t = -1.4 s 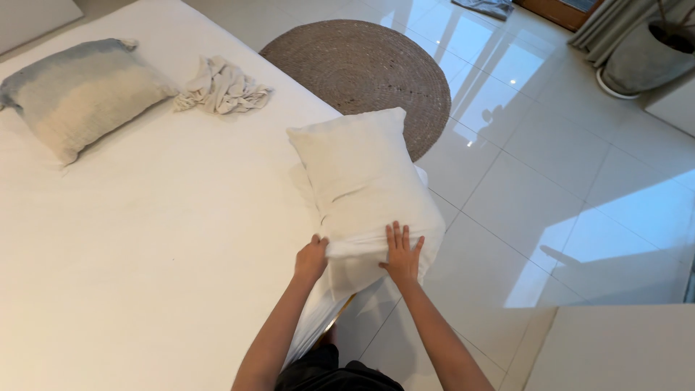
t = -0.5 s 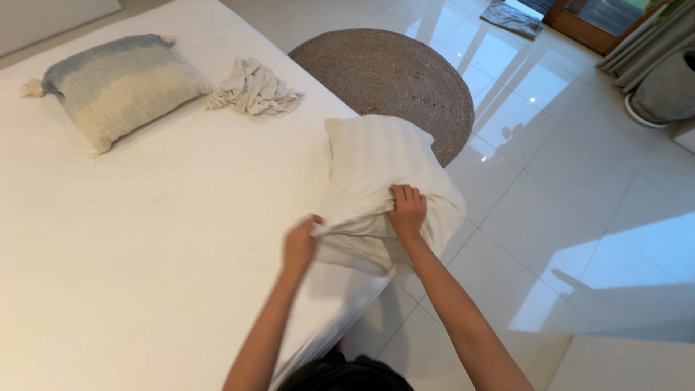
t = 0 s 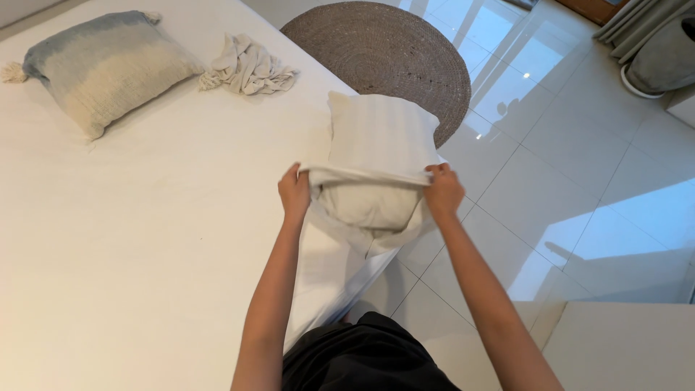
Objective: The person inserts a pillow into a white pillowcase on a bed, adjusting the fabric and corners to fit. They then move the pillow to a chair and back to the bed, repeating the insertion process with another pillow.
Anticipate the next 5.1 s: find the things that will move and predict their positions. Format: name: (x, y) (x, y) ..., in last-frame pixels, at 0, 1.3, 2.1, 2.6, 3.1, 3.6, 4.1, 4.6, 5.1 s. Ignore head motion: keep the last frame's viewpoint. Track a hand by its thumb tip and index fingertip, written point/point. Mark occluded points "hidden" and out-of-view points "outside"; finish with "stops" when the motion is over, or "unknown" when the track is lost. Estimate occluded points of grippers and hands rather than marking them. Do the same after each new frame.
pillow in white pillowcase: (378, 165) (389, 171) (392, 170) (404, 174) (391, 190) (389, 177) (381, 170) (328, 132) (295, 179)
left hand: (305, 168)/(303, 163) (328, 151)/(331, 147) (348, 174)/(351, 180) (359, 170)/(360, 175) (355, 253)/(346, 235) (416, 201)/(425, 190) (427, 173)/(422, 184) (269, 142)/(273, 155) (252, 181)/(246, 165)
right hand: (432, 181)/(429, 171) (357, 254)/(352, 248) (452, 267)/(450, 268) (478, 255)/(477, 260) (466, 249)/(468, 259) (451, 220)/(453, 213) (426, 226)/(426, 228) (377, 79)/(378, 80) (281, 146)/(268, 144)

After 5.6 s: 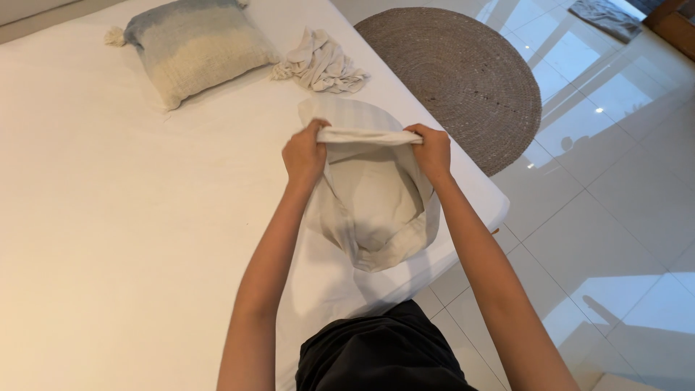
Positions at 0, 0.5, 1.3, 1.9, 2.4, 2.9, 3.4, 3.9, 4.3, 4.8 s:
pillow in white pillowcase: (369, 185) (357, 189) (357, 192) (390, 195) (371, 186) (339, 192) (321, 194) (314, 188) (347, 181) (354, 180)
left hand: (318, 140)/(327, 126) (377, 182)/(383, 177) (345, 157)/(352, 154) (385, 147)/(389, 144) (336, 101)/(340, 83) (384, 110)/(387, 87) (380, 108)/(379, 93) (398, 143)/(405, 148) (292, 162)/(301, 143) (316, 124)/(315, 116)
right hand: (411, 137)/(404, 129) (384, 129)/(385, 135) (383, 128)/(386, 136) (435, 188)/(446, 167) (432, 153)/(436, 147) (409, 137)/(421, 116) (389, 143)/(389, 127) (397, 124)/(407, 110) (433, 115)/(436, 105) (340, 165)/(345, 148)

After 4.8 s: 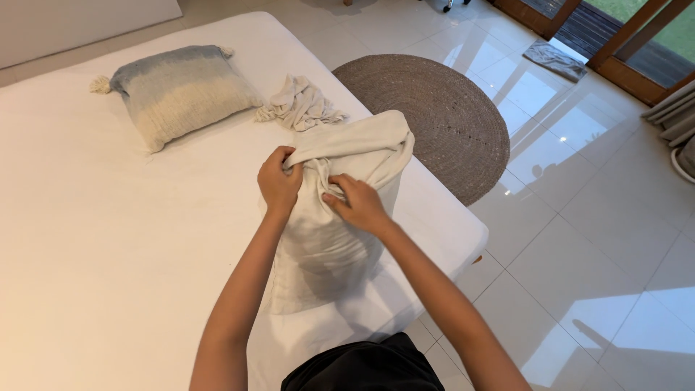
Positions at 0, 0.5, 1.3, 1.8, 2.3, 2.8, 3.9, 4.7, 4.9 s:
pillow in white pillowcase: (337, 212) (323, 215) (322, 210) (333, 208) (327, 208) (327, 207) (332, 207) (339, 213) (339, 215)
left hand: (298, 159)/(297, 152) (286, 169)/(281, 173) (256, 206)/(258, 196) (305, 222)/(311, 208) (294, 213)/(291, 219) (310, 238)/(291, 230) (321, 246)/(331, 232) (353, 254)/(363, 241) (350, 254)/(356, 250)
right hand: (322, 197)/(327, 181) (305, 194)/(294, 146) (344, 178)/(335, 170) (336, 179)/(318, 161) (330, 184)/(342, 185) (336, 193)/(341, 194) (359, 209)/(363, 201) (378, 237)/(376, 229) (373, 235)/(373, 229)

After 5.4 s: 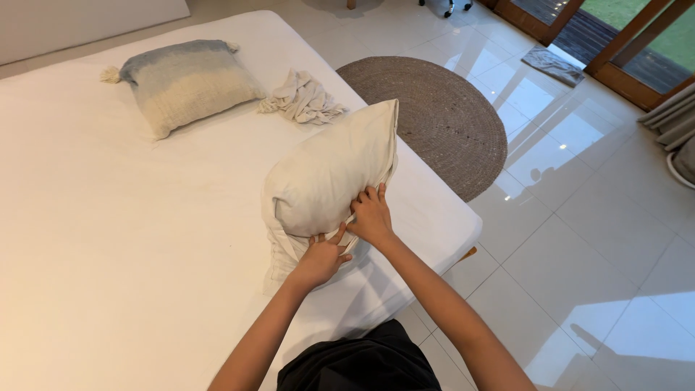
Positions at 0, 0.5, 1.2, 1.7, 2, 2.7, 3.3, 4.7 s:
pillow in white pillowcase: (328, 195) (328, 195) (343, 193) (357, 196) (359, 191) (316, 182) (272, 178) (299, 244)
left hand: (350, 258)/(344, 250) (362, 267)/(365, 258) (297, 215)/(302, 199) (296, 195)/(297, 198) (282, 197)/(278, 205) (238, 171)/(206, 151) (269, 256)/(258, 268) (252, 263)/(250, 266)
right hand: (347, 225)/(354, 215) (348, 211)/(349, 206) (367, 188)/(388, 196) (416, 177)/(415, 172) (431, 105)/(427, 104) (358, 104)/(361, 68) (333, 203)/(341, 182) (326, 213)/(335, 223)

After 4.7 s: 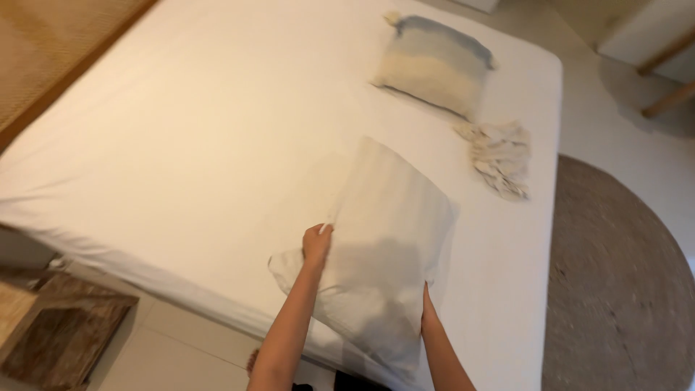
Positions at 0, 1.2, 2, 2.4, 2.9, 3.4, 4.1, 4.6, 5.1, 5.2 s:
pillow in white pillowcase: (375, 252) outside outside outside outside outside outside hidden hidden hidden
left hand: (333, 225)/(330, 224) outside (47, 138)/(52, 130) (2, 91)/outside (1, 52)/(3, 67) outside (159, 216)/(169, 208) (375, 379)/(385, 375) outside outside
right hand: (419, 259)/(415, 270) (77, 123)/(108, 138) (25, 98)/(69, 103) (34, 92)/(85, 99) (53, 67)/(100, 77) (67, 103)/(100, 98) (160, 229)/(192, 216) outside outside outside

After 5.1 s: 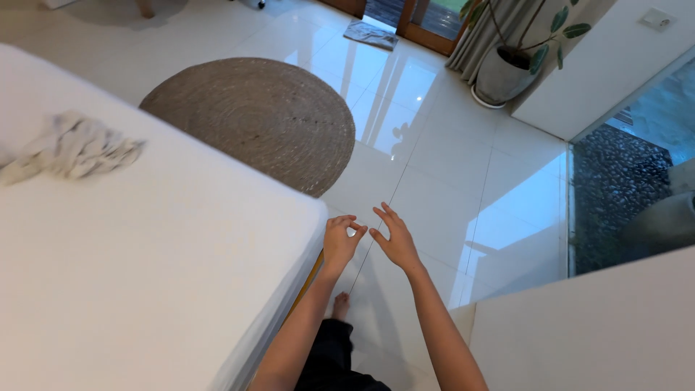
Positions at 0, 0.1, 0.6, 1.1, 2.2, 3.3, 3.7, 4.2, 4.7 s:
left hand: (366, 227)/(361, 231) (375, 194)/(370, 202) (395, 114)/(394, 117) (335, 52)/(332, 55) outside outside outside outside outside
right hand: (370, 229)/(373, 208) (376, 202)/(379, 184) (395, 106)/(398, 102) (336, 35)/(334, 32) outside outside outside outside outside

